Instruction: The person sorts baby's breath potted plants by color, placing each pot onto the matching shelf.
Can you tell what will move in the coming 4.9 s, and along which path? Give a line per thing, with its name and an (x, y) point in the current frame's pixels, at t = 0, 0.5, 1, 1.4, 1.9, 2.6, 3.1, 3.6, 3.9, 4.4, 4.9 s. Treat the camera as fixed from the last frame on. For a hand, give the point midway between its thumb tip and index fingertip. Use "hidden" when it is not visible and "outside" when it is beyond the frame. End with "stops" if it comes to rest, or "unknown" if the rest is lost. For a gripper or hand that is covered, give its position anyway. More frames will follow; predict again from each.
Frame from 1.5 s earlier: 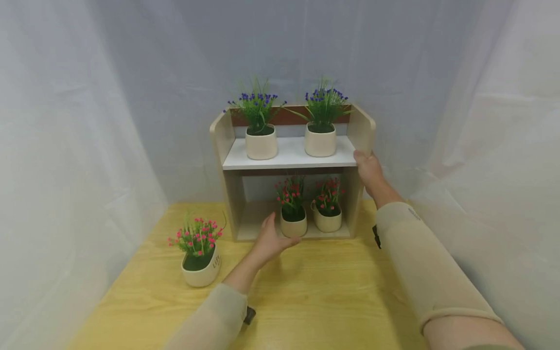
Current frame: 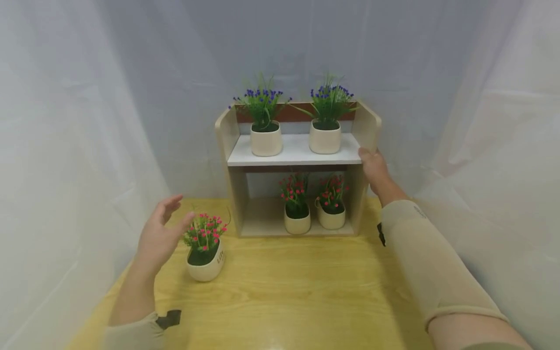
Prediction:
pink baby's breath in cream pot: (205, 252) (205, 252) (205, 252) (205, 252) (205, 252) (205, 251) (207, 251) (215, 250) (223, 249) (240, 247) (255, 236)
left hand: (184, 202) (154, 224) (169, 253) (182, 261) (193, 258) (196, 252) (198, 252) (206, 251) (214, 252) (231, 250) (245, 239)

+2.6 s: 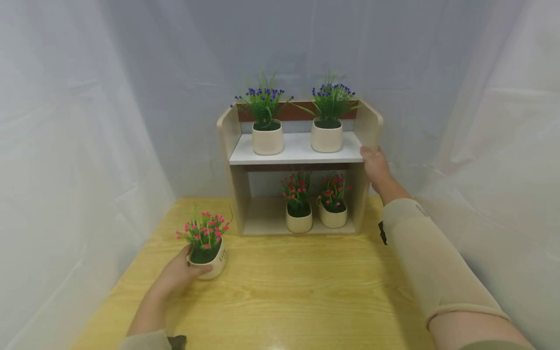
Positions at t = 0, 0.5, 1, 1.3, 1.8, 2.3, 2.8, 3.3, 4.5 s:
pink baby's breath in cream pot: (207, 250) (209, 250) (217, 249) (225, 248) (242, 245) (257, 235) (259, 227) (262, 222) (262, 212)
left hand: (198, 251) (200, 251) (208, 250) (216, 251) (233, 248) (247, 237) (252, 227) (256, 224) (255, 217)

